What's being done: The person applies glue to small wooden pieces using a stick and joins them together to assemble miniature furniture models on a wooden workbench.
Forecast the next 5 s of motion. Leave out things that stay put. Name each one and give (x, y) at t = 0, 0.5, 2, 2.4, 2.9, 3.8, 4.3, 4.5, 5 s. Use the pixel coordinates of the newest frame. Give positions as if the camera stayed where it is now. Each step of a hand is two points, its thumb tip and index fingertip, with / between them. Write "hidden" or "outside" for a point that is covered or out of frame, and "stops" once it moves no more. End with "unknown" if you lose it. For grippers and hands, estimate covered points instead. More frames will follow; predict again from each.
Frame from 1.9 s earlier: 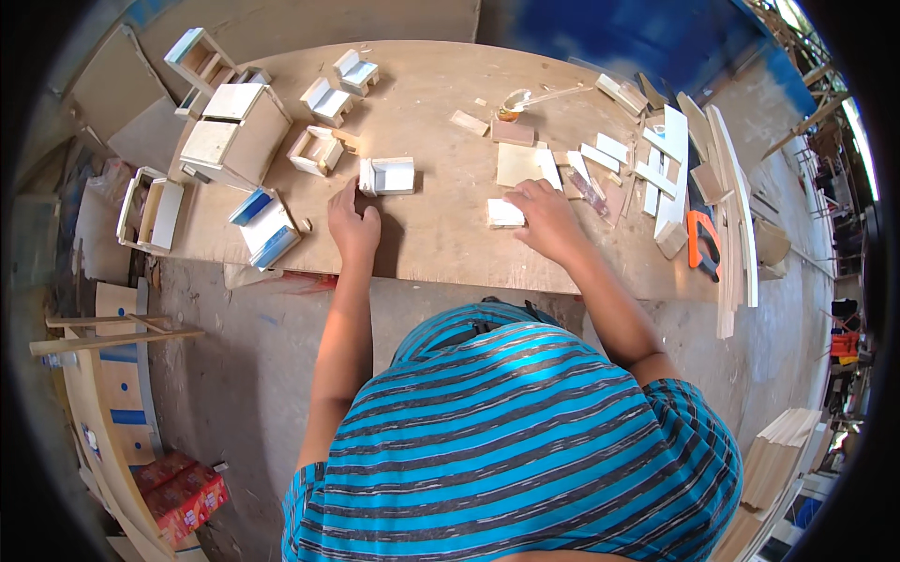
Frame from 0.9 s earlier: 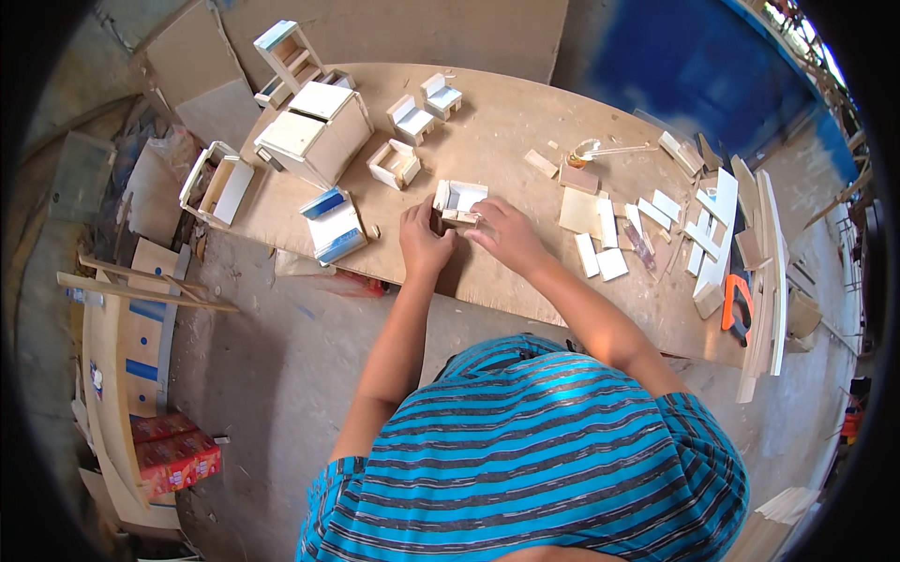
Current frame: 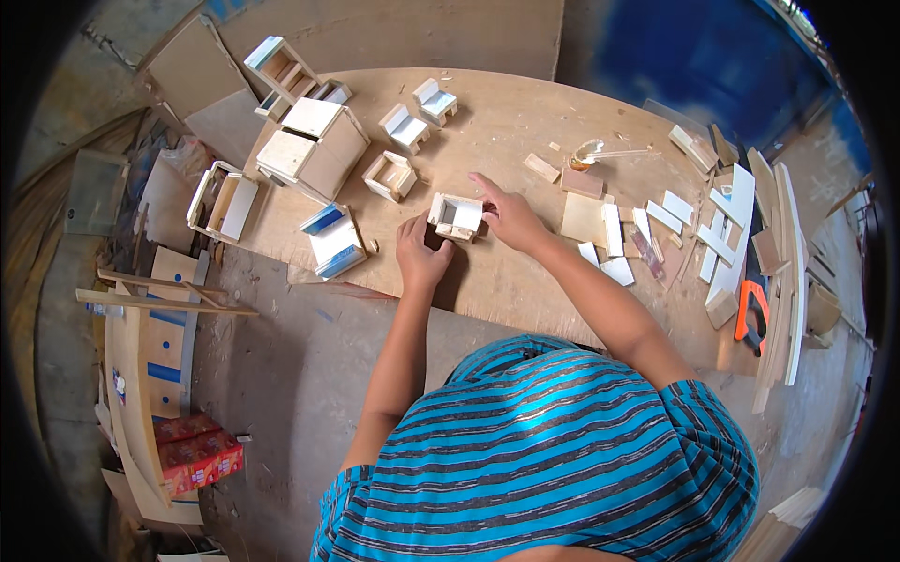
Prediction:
white L-shaped miniature seat: (458, 214) (458, 217) (466, 227) (482, 221) (493, 266) (473, 311) (468, 310) (458, 307) (446, 296)
white-faced rectangular wooden panel: (464, 200) (463, 202) (450, 208) stops
left hand: (445, 240)/(431, 210) (441, 242)/(426, 209) (463, 252)/(423, 210) (458, 254)/(426, 217) (486, 292)/(473, 239) (467, 336)/(466, 283) (457, 329)/(461, 280) (436, 320)/(454, 274) (398, 300)/(448, 259)
right hand: (485, 216)/(472, 174) (485, 223)/(469, 182) (475, 256)/(477, 193) (497, 244)/(498, 184) (515, 297)/(514, 215) (492, 307)/(489, 287) (487, 304)/(486, 284) (477, 296)/(481, 273) (490, 276)/(482, 270)

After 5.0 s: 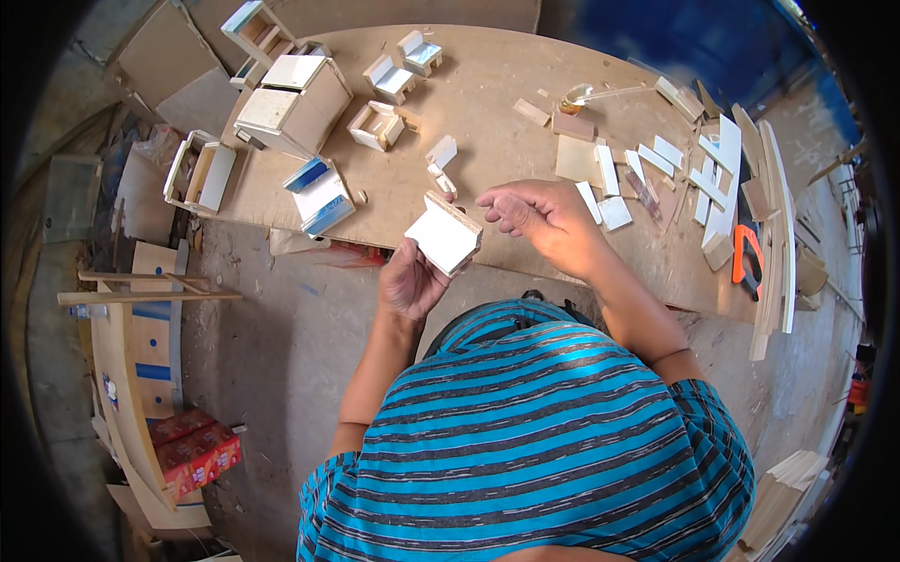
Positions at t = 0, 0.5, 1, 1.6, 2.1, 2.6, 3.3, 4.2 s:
white L-shaped miniature seat: (446, 235) (459, 244) (464, 251) (452, 224) (480, 114) (438, 100) stops
small wooden side panel: (443, 181) (443, 181) (443, 181) (443, 181) (443, 181) (443, 181) (443, 181) (514, 159)
white-faced rectangular wooden panel: (442, 152) (442, 152) (442, 152) (442, 152) (442, 152) (442, 152) (445, 157) (558, 235)
left hand: (396, 239)/(445, 198) (424, 254)/(447, 206) (440, 261)/(442, 212) (427, 246)/(436, 211) (441, 281)/(430, 247) (423, 309)/(408, 282) (451, 228)/(422, 194) (508, 180)/(497, 143)
right hand: (496, 202)/(485, 203) (493, 225)/(486, 212) (485, 239)/(483, 217) (468, 259)/(477, 180) (486, 141)/(506, 93) (454, 117)/(453, 66) (463, 164)/(450, 149) (564, 239)/(557, 225)

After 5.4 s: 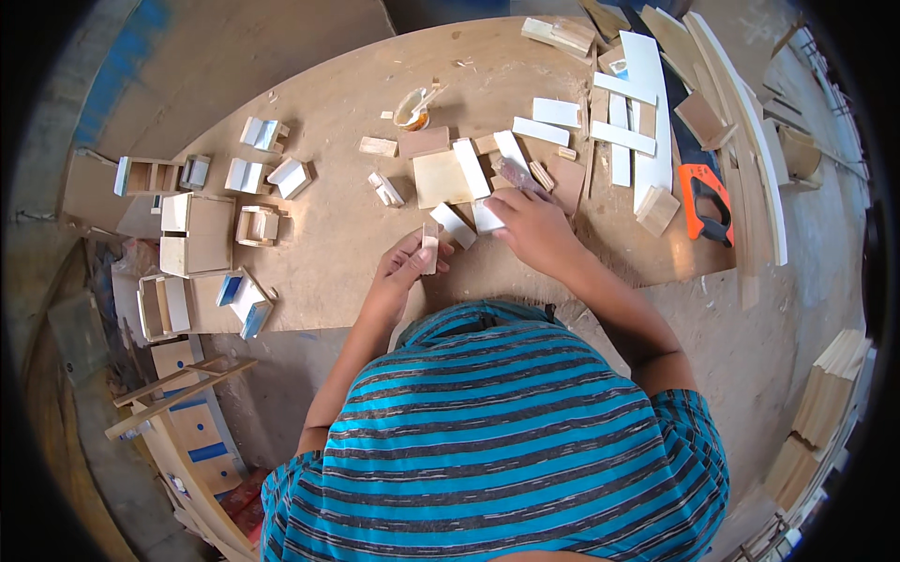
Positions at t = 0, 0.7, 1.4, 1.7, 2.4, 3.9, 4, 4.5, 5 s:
white-faced rectangular wooden panel: (429, 254) (459, 242) (449, 234) (455, 237) (464, 228) (470, 228) stops
white-faced square wooden block: (488, 215) (514, 234) (501, 225) (502, 225) (491, 219) (498, 211) (501, 214) (510, 222) (495, 208)
left hand: (430, 249)/(443, 234) (480, 264)/(463, 215) (452, 237)/(451, 217) (460, 238)/(463, 221) (454, 219)/(470, 213) (464, 245)/(463, 200) (467, 250)/(464, 199) (467, 261)/(467, 205) (473, 247)/(457, 200)
right hand: (505, 230)/(493, 207) (523, 233)/(512, 222) (522, 232)/(503, 208) (520, 233)/(502, 171) (499, 225)/(487, 162) (508, 227)/(488, 191) (511, 232)/(491, 190) (519, 244)/(504, 197) (497, 221)/(490, 190)

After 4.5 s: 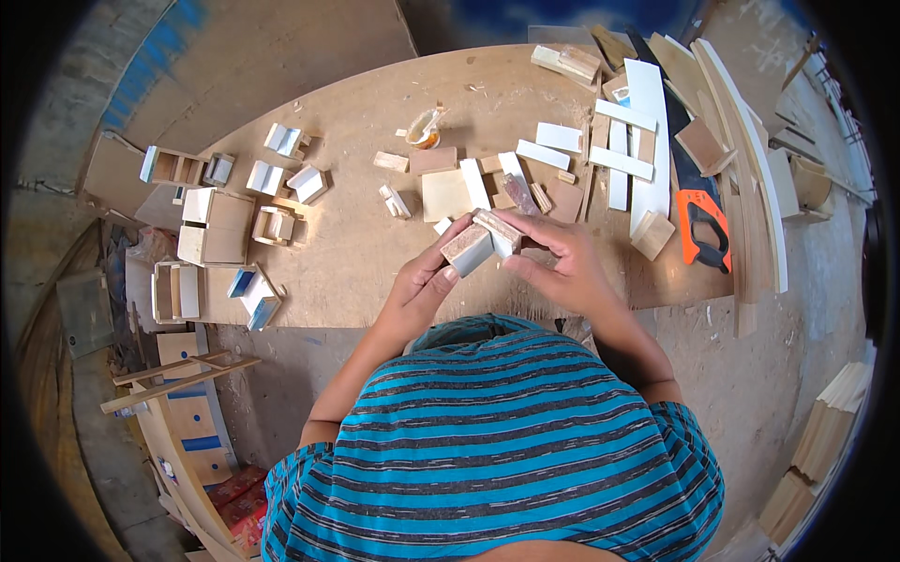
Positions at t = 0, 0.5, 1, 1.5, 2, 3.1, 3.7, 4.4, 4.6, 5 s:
white-faced rectangular wooden panel: (467, 249) (468, 244) (461, 247) (447, 277) (410, 289) (339, 295) (345, 279) (339, 286) (326, 298) (342, 287)
white-faced square wooden block: (498, 233) (489, 221) (488, 241) (470, 270) (436, 280) (341, 292) (367, 276) (363, 278) (352, 287) (363, 271)
left hand: (461, 268)/(465, 219) (470, 258)/(459, 215) (454, 251)/(463, 231) (435, 278)/(450, 264) (396, 289)/(419, 278) (326, 311)/(330, 248) (329, 281)/(353, 257) (317, 288)/(355, 251) (307, 309)/(337, 248) (336, 303)/(336, 245)
right hand: (510, 256)/(498, 212) (494, 236)/(489, 206) (495, 245)/(481, 239) (473, 275)/(464, 265) (445, 288)/(440, 273) (353, 315)/(321, 245) (366, 299)/(350, 260) (367, 319)/(339, 239) (384, 302)/(356, 216) (369, 297)/(354, 237)

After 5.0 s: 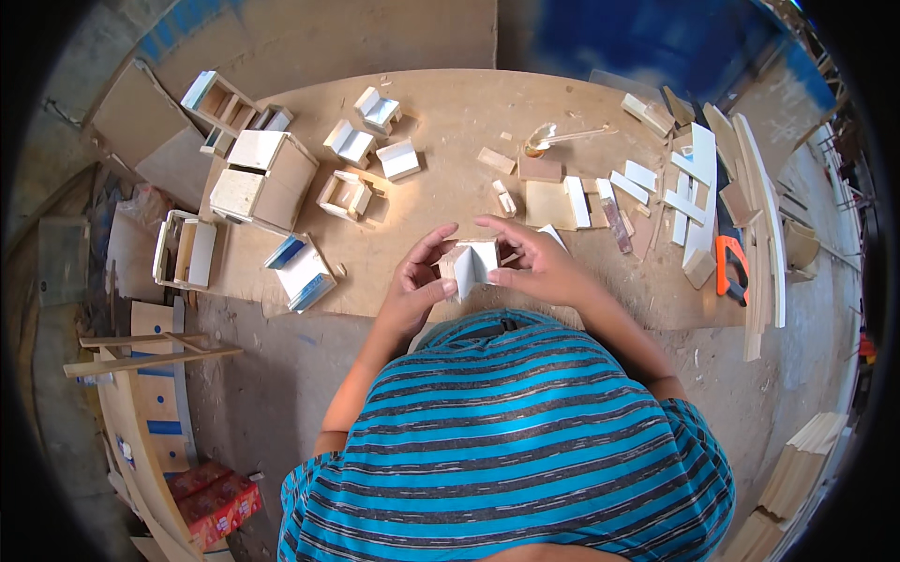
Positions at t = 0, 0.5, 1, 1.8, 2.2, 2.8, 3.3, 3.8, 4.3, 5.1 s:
white-faced rectangular wooden panel: (457, 271) (458, 270) (458, 273) (444, 258) (436, 265) (442, 256) (450, 244) (444, 243) (448, 248) (447, 266)
white-faced square wooden block: (484, 259) (481, 263) (481, 265) (476, 257) (471, 261) (487, 254) (468, 222) (471, 228) (472, 235) (472, 255)
left hand: (455, 287)/(449, 227) (460, 276)/(448, 232) (463, 281)/(449, 232) (431, 254)/(447, 241) (430, 260)/(437, 243) (435, 254)/(441, 233) (441, 244)/(443, 224) (436, 246)/(438, 225) (446, 253)/(443, 227) (447, 275)/(450, 247)
right hand: (489, 286)/(476, 222) (474, 288)/(461, 240) (478, 287)/(452, 243) (479, 266)/(467, 238) (477, 268)/(467, 236) (484, 255)/(480, 234) (469, 239)/(479, 223) (473, 240)/(476, 213) (472, 245)/(470, 232) (478, 258)/(477, 247)

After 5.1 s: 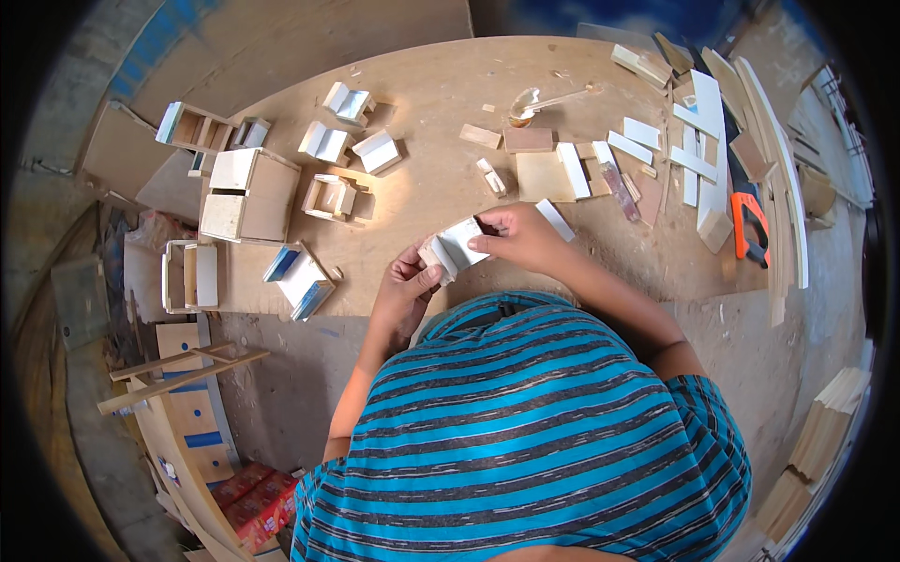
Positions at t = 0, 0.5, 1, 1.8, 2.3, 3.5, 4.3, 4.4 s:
small wooden side panel: (492, 177) (492, 177) (492, 177) (492, 177) (492, 177) (492, 177) (438, 209) (438, 209)
white-faced rectangular wooden panel: (439, 259) (436, 245) (424, 231) (429, 232) (430, 235) (429, 233) (440, 231) (439, 231)
left hand: (438, 269)/(441, 237) (433, 246)/(432, 229) (433, 254)/(413, 215) (438, 259)/(425, 206) (439, 260)/(428, 210) (446, 260)/(414, 196) (453, 254)/(419, 214) (453, 253)/(422, 217)
right hand: (472, 245)/(470, 232) (472, 261)/(462, 212) (471, 255)/(463, 217) (460, 253)/(453, 216) (463, 255)/(454, 216) (515, 176)/(491, 162) (464, 206)/(454, 195) (463, 206)/(453, 194)

